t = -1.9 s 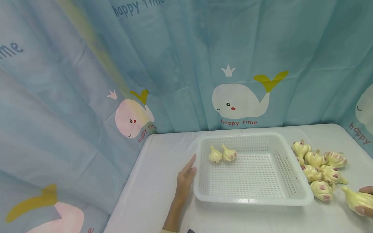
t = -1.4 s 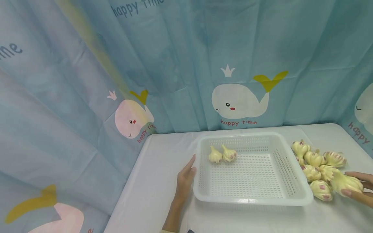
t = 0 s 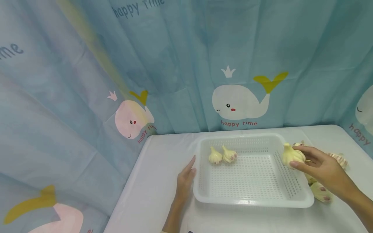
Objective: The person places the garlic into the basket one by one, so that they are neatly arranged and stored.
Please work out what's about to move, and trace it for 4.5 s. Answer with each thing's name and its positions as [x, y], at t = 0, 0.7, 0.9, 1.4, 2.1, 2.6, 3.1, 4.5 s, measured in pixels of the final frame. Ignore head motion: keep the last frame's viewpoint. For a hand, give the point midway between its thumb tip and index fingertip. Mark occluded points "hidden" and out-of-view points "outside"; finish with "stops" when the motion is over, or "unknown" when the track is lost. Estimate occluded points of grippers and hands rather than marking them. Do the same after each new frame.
pale yellow garlic bulb: [293, 157] [274, 146] [269, 141] [259, 135] [247, 135] [244, 141] [243, 148] [245, 156]
right hand: [293, 155] [274, 145] [268, 140] [257, 134] [243, 134] [240, 139] [240, 148] [244, 157]

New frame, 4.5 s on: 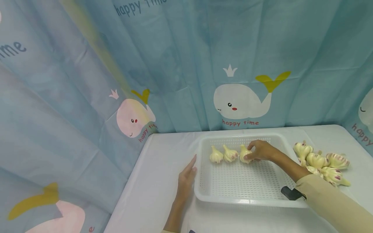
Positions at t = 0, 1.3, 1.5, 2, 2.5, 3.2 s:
right hand: [245, 156] [245, 146] [247, 143] [257, 140] [276, 142] [305, 151]

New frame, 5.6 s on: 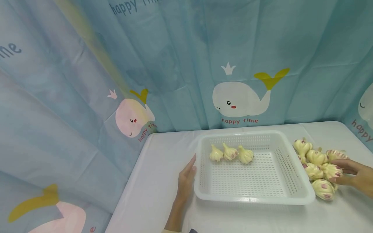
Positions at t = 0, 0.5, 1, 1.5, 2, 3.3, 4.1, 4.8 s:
purple-streaked garlic bulb: hidden hidden [340, 165] [340, 160] hidden [308, 139] [284, 125] [264, 126]

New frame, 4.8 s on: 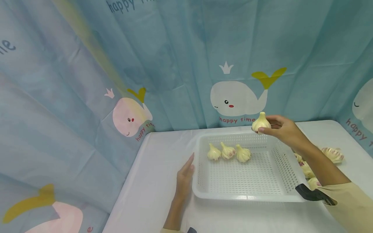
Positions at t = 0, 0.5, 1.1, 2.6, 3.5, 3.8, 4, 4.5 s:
purple-streaked garlic bulb: [261, 125] [256, 134] [257, 142] [254, 151] stops
right hand: [260, 123] [252, 133] [253, 143] [256, 151] [253, 139] [256, 136] [260, 134] [286, 130]

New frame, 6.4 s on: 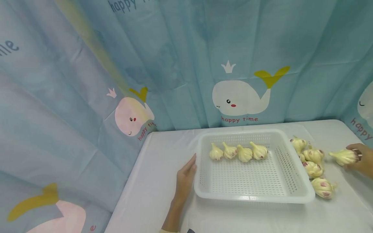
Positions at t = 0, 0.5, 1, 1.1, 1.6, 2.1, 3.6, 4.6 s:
purple-streaked garlic bulb: hidden hidden [346, 155] [344, 154] [331, 146] [317, 138] [260, 126] [238, 136]

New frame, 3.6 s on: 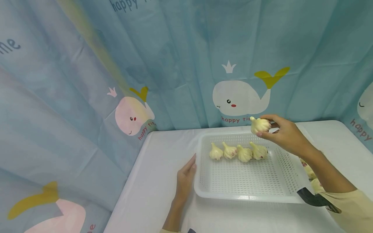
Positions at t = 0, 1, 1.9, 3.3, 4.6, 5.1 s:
purple-streaked garlic bulb: [261, 126] [237, 136] [220, 151] [217, 162] [217, 165] [218, 166]
right hand: [257, 126] [232, 138] [217, 154] [214, 164] [216, 166] [215, 158]

